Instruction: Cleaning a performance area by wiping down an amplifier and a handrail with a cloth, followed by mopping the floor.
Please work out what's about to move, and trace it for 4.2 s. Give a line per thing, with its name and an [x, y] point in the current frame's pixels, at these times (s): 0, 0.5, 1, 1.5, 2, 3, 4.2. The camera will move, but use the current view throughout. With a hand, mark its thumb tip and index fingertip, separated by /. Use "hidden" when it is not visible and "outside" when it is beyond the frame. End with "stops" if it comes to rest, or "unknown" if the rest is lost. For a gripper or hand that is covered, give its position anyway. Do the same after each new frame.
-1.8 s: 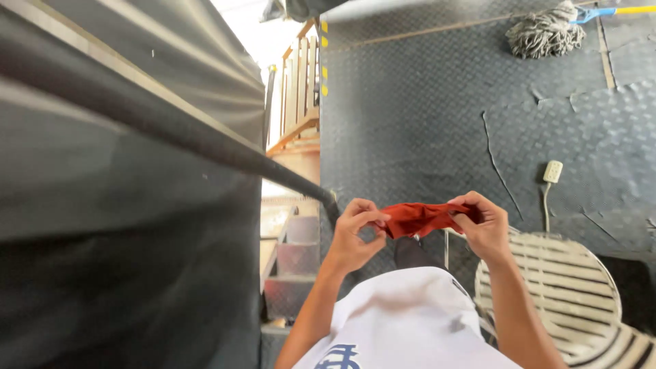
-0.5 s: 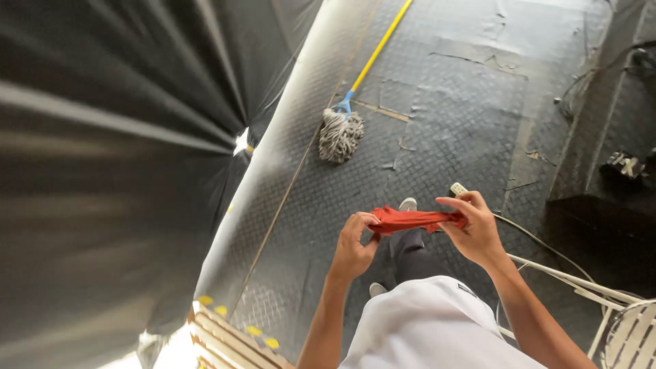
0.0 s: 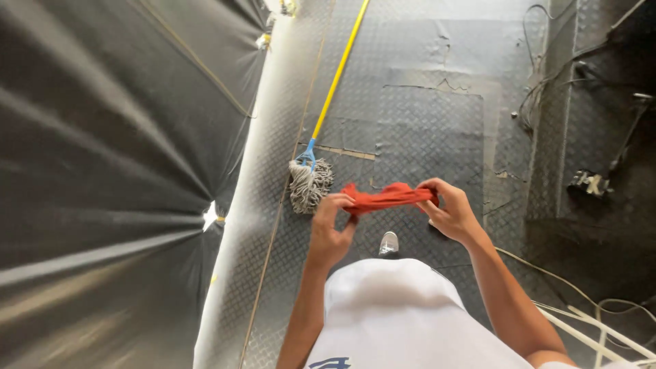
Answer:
red cloth: [387, 198] [412, 90] outside outside outside outside outside
left hand: [355, 218]/[351, 206] [371, 83]/[369, 68] outside outside outside outside outside
right hand: [417, 198]/[419, 190] [445, 98]/[449, 89] outside outside outside outside outside

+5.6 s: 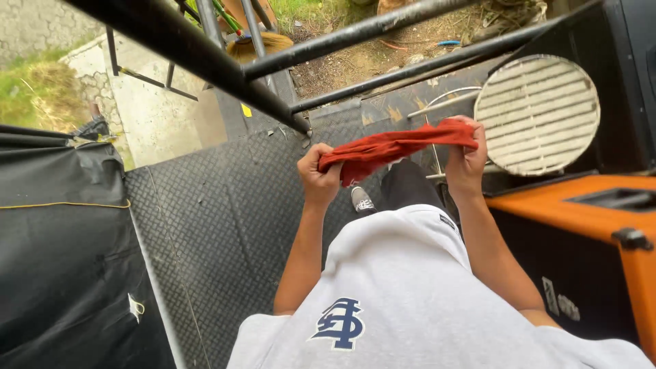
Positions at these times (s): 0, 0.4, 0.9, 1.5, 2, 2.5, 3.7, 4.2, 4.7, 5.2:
red cloth: [395, 146] [351, 32] [317, 19] [271, 36] [357, 6] [379, 8] outside [274, 35] [262, 34] [317, 20]
left hand: [336, 152]/[332, 155] [299, 40]/[284, 41] [322, 35]/[304, 12] [271, 54]/[259, 29] [368, 15]/[339, 4] [388, 14]/outside outside [279, 42]/[262, 26] [270, 46]/[246, 29] [328, 33]/[304, 7]
right hand: [451, 130]/[456, 121] outside [316, 31]/[310, 3] [269, 53]/[277, 30] [365, 26]/outside [388, 24]/[387, 5] outside [285, 43]/[274, 31] [271, 46]/[252, 28] [328, 34]/[315, 4]

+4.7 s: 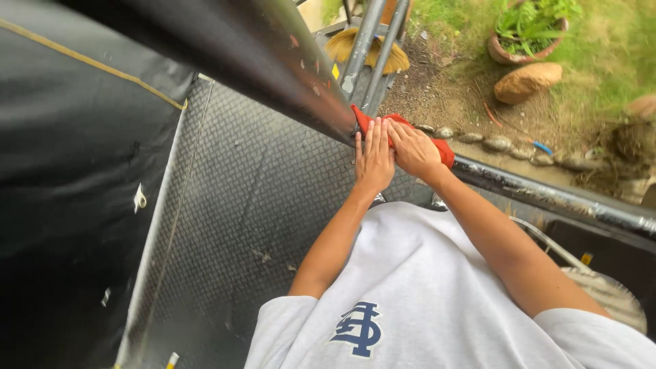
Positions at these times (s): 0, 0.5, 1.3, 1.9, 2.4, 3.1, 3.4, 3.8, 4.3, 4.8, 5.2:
red cloth: [395, 134] [450, 161] [654, 227] [627, 209] [428, 163] [240, 226] [217, 191] [221, 87] [295, 48] [336, 0] outside
left hand: [394, 149]/[385, 123] [450, 176]/[447, 141] [634, 241]/[646, 220] [631, 223]/[621, 202] [412, 205]/[390, 188] [240, 234]/[233, 213] [219, 200]/[212, 180] [209, 102]/[205, 88] [281, 36]/[265, 23] outside [359, 0]/outside
right hand: [394, 148]/[390, 122] [449, 178]/[459, 150] [650, 238]/outside [610, 222]/[620, 203] [412, 183]/[407, 159] [231, 227]/[219, 203] [220, 177]/[213, 166] [244, 79]/[241, 73] [319, 52]/[327, 51] [357, 19]/[375, 15] [361, 2]/outside

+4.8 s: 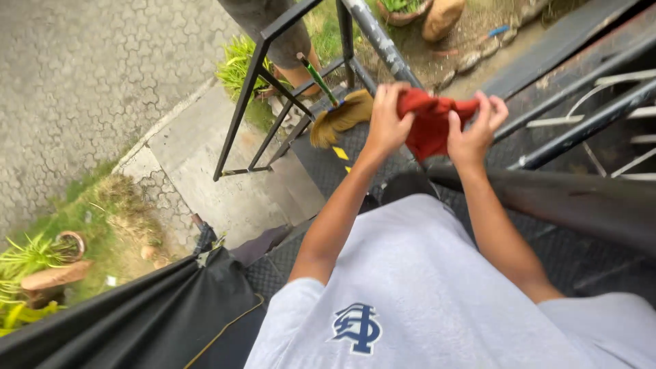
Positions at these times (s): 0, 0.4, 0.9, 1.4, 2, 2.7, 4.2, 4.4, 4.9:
red cloth: [432, 120] [413, 84] [363, 1] [373, 6] [426, 111] [470, 340] outside outside outside
left hand: [413, 110]/[404, 87] [430, 101]/[427, 75] [377, 1]/outside [392, 30]/[388, 5] [417, 149]/[453, 120] [476, 324]/[492, 336] outside outside outside
right hand: [453, 113]/[478, 97] [413, 99]/[429, 78] [365, 21]/[372, 4] [374, 37]/[386, 18] [420, 140]/[439, 127] [473, 348]/[465, 344] outside outside outside

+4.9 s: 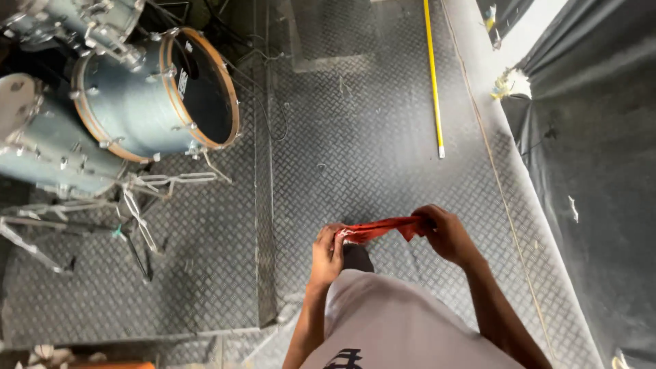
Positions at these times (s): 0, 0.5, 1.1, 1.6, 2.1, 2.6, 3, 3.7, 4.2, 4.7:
red cloth: [383, 229] [390, 124] [415, 12] outside outside outside outside outside outside outside
left hand: [343, 233]/[347, 231] [353, 80]/[351, 84] outside outside outside outside outside outside outside outside
right hand: [425, 230]/[417, 222] [415, 102]/[416, 99] outside outside outside outside outside outside outside outside

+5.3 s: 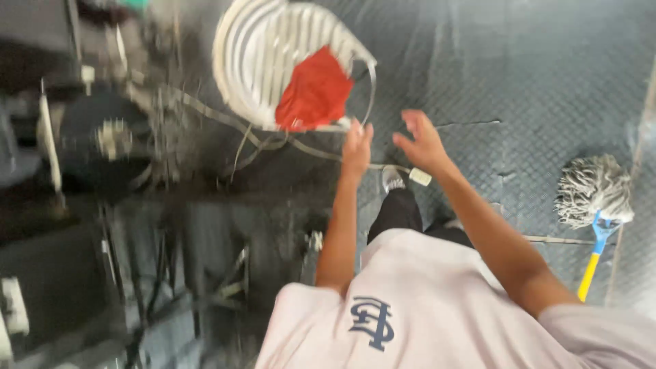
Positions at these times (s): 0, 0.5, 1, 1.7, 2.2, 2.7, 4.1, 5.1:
yellow-handled string mop: [598, 246] [598, 246] [598, 246] [598, 246] [598, 246] [598, 246] outside outside
left hand: [369, 130]/[357, 125] [555, 239]/[550, 214] outside outside outside outside outside outside
right hand: [394, 140]/[405, 117] [578, 293]/[591, 287] outside outside outside outside outside outside

